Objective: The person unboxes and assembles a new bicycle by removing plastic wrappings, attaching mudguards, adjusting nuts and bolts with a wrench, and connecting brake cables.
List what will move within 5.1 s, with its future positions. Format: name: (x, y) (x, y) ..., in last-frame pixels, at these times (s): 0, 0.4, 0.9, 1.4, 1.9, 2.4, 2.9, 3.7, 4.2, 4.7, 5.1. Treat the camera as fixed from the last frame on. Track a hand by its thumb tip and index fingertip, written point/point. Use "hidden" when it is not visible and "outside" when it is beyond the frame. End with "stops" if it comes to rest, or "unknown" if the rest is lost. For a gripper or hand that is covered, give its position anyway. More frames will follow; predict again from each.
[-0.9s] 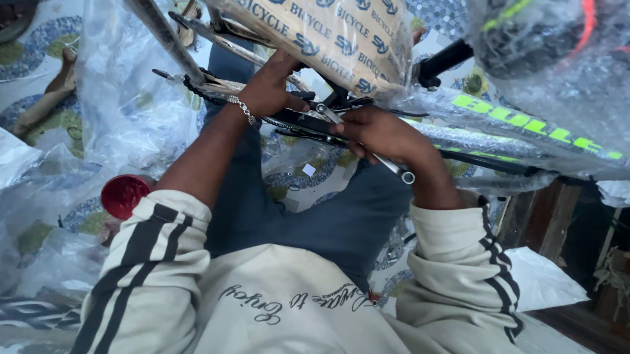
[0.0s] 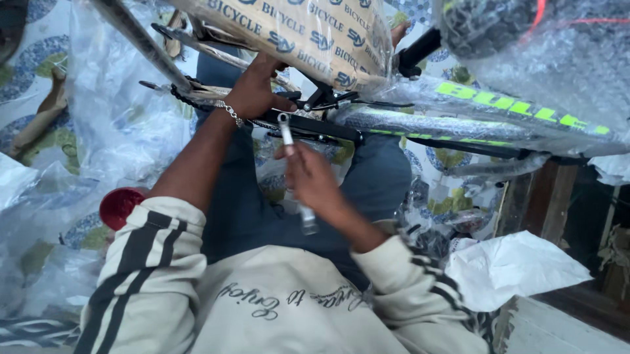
silver metal wrench: (297, 173) (348, 140) (349, 142) (344, 142) (355, 136) (285, 157) (262, 148) (267, 172) (296, 175) stops
left hand: (292, 111)/(291, 59) (293, 111)/(292, 58) (292, 112)/(292, 59) (293, 112)/(290, 59) (295, 113)/(291, 64) (293, 109)/(286, 68) (289, 101)/(276, 59) (278, 101)/(274, 48) (275, 99)/(267, 51) (272, 105)/(272, 67) (275, 104)/(276, 59)
right hand: (288, 149)/(277, 158) (324, 120)/(320, 134) (326, 124)/(320, 137) (319, 125)/(312, 136) (328, 118)/(322, 129) (290, 130)/(283, 127) (270, 121)/(267, 114) (262, 156)/(256, 153) (304, 149)/(292, 149) (298, 157)/(295, 158) (297, 157)/(292, 148)

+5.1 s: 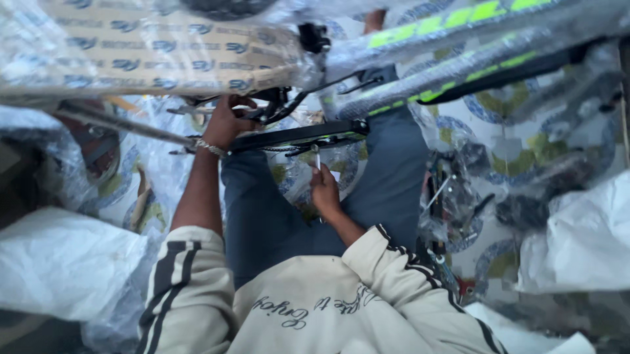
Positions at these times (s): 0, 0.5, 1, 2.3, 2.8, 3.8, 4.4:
silver metal wrench: (320, 182) (285, 145) (280, 148) (270, 158) (281, 140) hidden hidden
left hand: (265, 125)/(252, 88) (256, 129)/(250, 117) (252, 129)/(248, 110) (259, 117)/(247, 106) (261, 112)/(249, 73) (270, 108)/(248, 83) (272, 115)/(248, 72)
right hand: (312, 164)/(306, 157) (275, 114)/(272, 103) (270, 131)/(276, 107) (260, 142)/(261, 138) (275, 135)/(289, 116) (316, 147)/(322, 141) (480, 105)/(494, 95)

